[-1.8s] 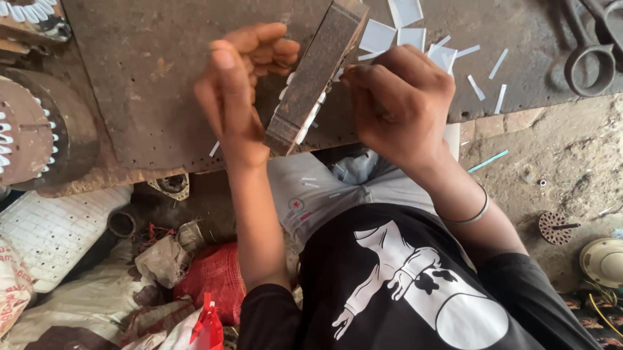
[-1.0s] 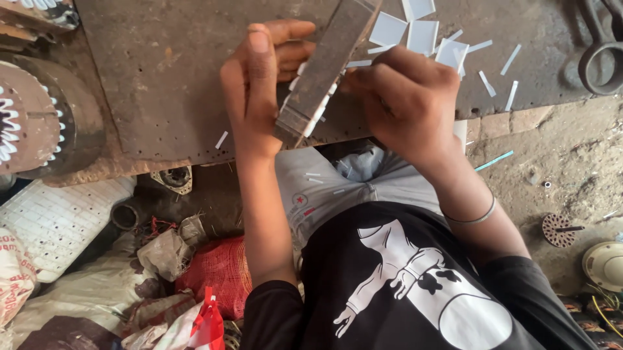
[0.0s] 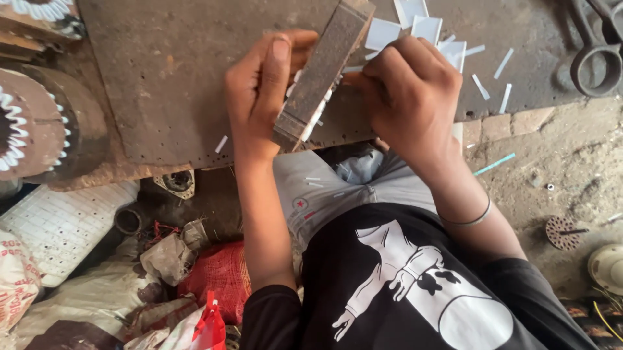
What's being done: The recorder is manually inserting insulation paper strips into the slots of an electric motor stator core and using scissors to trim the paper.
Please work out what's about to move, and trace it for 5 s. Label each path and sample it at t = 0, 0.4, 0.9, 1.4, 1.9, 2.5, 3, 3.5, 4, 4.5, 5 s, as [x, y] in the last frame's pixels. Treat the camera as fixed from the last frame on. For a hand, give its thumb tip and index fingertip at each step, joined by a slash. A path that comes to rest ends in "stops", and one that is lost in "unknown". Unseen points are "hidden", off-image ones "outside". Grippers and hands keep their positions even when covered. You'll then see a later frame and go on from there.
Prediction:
white insulation paper square: hidden hidden hidden hidden [418, 58] [429, 141] [411, 181] [410, 170] [397, 168] [323, 126] [325, 125]
left hand: [275, 41]/[308, 36] [272, 40]/[308, 45] [269, 41]/[306, 48] [274, 43]/[304, 40] [304, 79]/[311, 68] [278, 108]/[257, 124] [392, 196]/[387, 187] [384, 171]/[392, 155] [395, 175]/[389, 166] [278, 170]/[240, 140] [309, 145]/[287, 111]
right hand: [356, 77]/[379, 80] [355, 75]/[378, 82] [352, 67]/[375, 78] [352, 87]/[367, 96] [394, 108]/[422, 66] [438, 141]/[451, 146] [428, 179]/[432, 169] [416, 165]/[419, 160] [410, 170]/[408, 162] [330, 132]/[340, 120] [325, 135]/[341, 117]

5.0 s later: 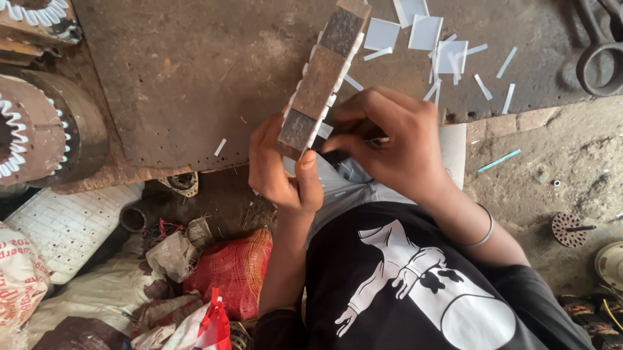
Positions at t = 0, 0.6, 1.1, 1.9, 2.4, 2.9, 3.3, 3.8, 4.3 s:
white insulation paper square: [382, 35] [380, 33] [409, 154] [408, 166] [362, 140] [325, 121] stops
left hand: [308, 151]/[286, 116] [326, 117]/[289, 111] [368, 177]/[353, 155] [407, 182]/[413, 165] [342, 205]/[327, 172] [319, 159]/[289, 107] [321, 156]/[293, 107] [336, 133]/[287, 105] [327, 129]/[288, 105]
right hand: [325, 140]/[341, 121] [385, 77]/[394, 42] [416, 150]/[417, 145] [429, 154]/[431, 159] [369, 149]/[375, 128] [339, 120]/[339, 112] [337, 114]/[351, 109] [342, 112]/[350, 116] [342, 128]/[332, 114]

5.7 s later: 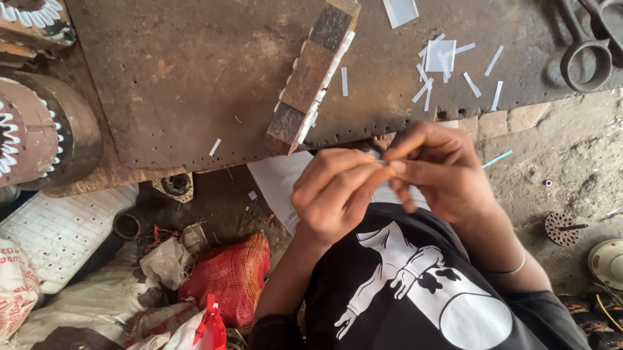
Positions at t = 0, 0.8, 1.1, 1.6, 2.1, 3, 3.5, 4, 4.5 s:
white insulation paper square: [386, 162] [320, 106] [322, 113] hidden hidden hidden hidden hidden hidden
white insulation paper square: [440, 55] [440, 55] [440, 55] [440, 55] [455, 114] [382, 149] [331, 94] [335, 104] [326, 95]
left hand: [385, 169]/[374, 162] [294, 164]/[287, 98] [320, 159]/[292, 99] [327, 112]/[275, 96] [327, 188]/[314, 177] [391, 165]/[383, 155] [307, 165]/[279, 86] [323, 164]/[281, 82] [334, 155]/[288, 87]
right hand: [401, 166]/[395, 159] [333, 108]/[335, 106] [334, 110]/[349, 106] [423, 99]/[415, 103] [479, 119]/[462, 120] [392, 156]/[400, 147] [343, 101]/[341, 98] [343, 103]/[372, 103] [333, 89]/[362, 101]

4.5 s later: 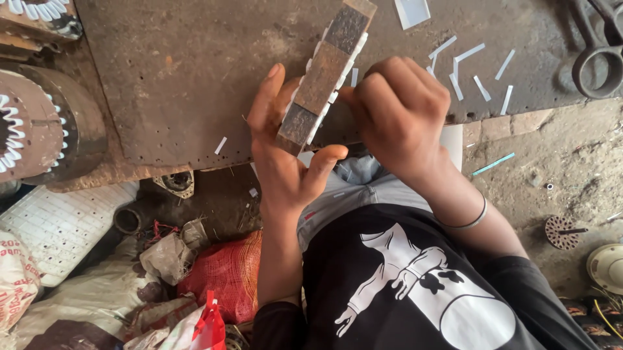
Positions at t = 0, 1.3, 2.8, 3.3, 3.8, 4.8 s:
large metal scissors: [599, 39] [599, 39] [482, 188] [480, 189] [485, 191] [476, 185]
white insulation paper square: [412, 12] [412, 12] [452, 99] [463, 97] [472, 99] [462, 98]
left hand: [343, 155]/[297, 85] [346, 126]/[266, 117] [436, 93]/[453, 77] [450, 99]/[458, 82] [456, 102]/[464, 87] [445, 105]/[460, 91]
right hand: [342, 88]/[372, 101] [535, 84]/[548, 57] [516, 251]/[498, 167] [499, 253]/[495, 172] [505, 254]/[502, 173] [485, 233]/[492, 156]

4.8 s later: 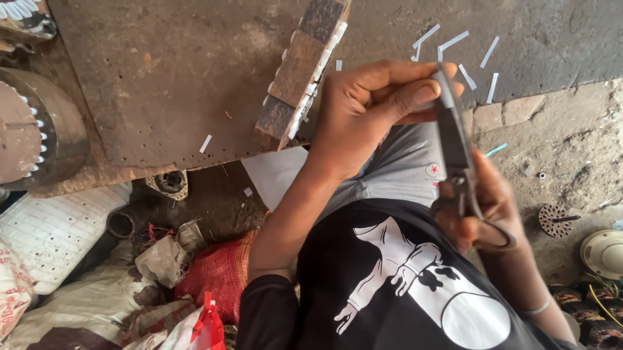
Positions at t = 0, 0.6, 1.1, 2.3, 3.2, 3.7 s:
large metal scissors: [459, 175] [561, 41] [561, 41] [561, 41] [561, 41] [558, 23]
white insulation paper square: [443, 87] [439, 125] [441, 129] [324, 81] hidden hidden
left hand: [427, 95]/[441, 80] [433, 132]/[432, 141] [417, 137]/[427, 120] [218, 45]/[237, 46] [269, 49]/[281, 47] [388, 151]/[379, 135]
right hand: [472, 223]/[477, 146] [461, 120]/[461, 115] [449, 135]/[448, 140] [337, 86]/[338, 85] [415, 25]/outside [541, 86]/[547, 61]

